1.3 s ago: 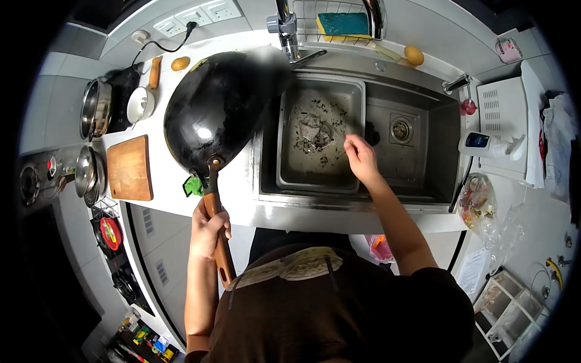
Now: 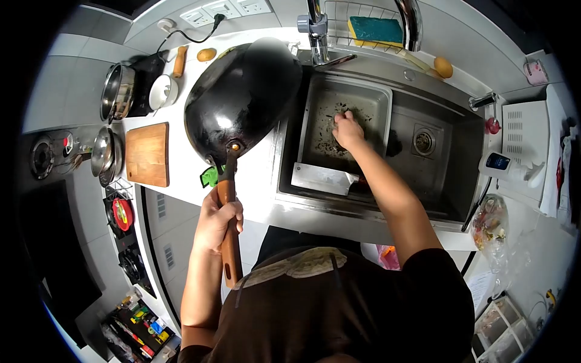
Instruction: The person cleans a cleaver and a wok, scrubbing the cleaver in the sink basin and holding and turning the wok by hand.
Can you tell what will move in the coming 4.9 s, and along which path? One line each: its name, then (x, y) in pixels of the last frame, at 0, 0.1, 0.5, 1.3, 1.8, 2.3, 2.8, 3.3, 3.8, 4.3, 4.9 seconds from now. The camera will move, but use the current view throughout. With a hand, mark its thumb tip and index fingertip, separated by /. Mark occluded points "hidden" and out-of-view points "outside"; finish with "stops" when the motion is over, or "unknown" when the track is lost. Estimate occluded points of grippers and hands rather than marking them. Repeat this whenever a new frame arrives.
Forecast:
black wok with wooden handle: (240, 104) (239, 101) (244, 102) (242, 112) (190, 119) (163, 133) (133, 123) (139, 118) (127, 130) (139, 145) (172, 137)
gray scouring cloth: (338, 122) (341, 116) (267, 109) (315, 77) (332, 117) (332, 117) (332, 117) hidden hidden hidden hidden
left hand: (239, 205)/(234, 194) (237, 201)/(234, 190) (250, 195)/(248, 192) (215, 229)/(214, 215) (176, 222)/(185, 210) (131, 187)/(151, 189) (92, 212)/(69, 159) (64, 152)/(64, 126) (72, 167)/(75, 160) (84, 189)/(85, 178) (92, 190)/(93, 182)
right hand: (336, 132)/(336, 119) (337, 126)/(339, 112) (286, 124)/(279, 112) (327, 92)/(323, 89) (342, 128)/(334, 115) (250, 100)/(211, 76) (231, 54)/(202, 41) (231, 52)/(210, 35) (203, 118)/(195, 76) (209, 152)/(196, 116) (238, 153)/(245, 121)

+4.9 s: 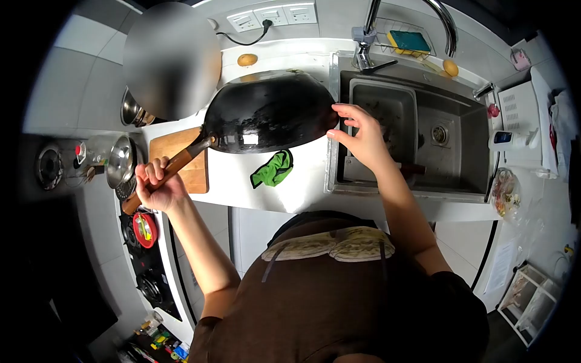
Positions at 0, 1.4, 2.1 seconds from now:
black wok with wooden handle: (268, 113) (265, 117) (257, 130)
left hand: (137, 181)/(142, 169) (140, 184)/(146, 180) (140, 186)/(143, 176)
right hand: (329, 134)/(335, 106) (328, 130)/(331, 107) (368, 127)/(368, 122)

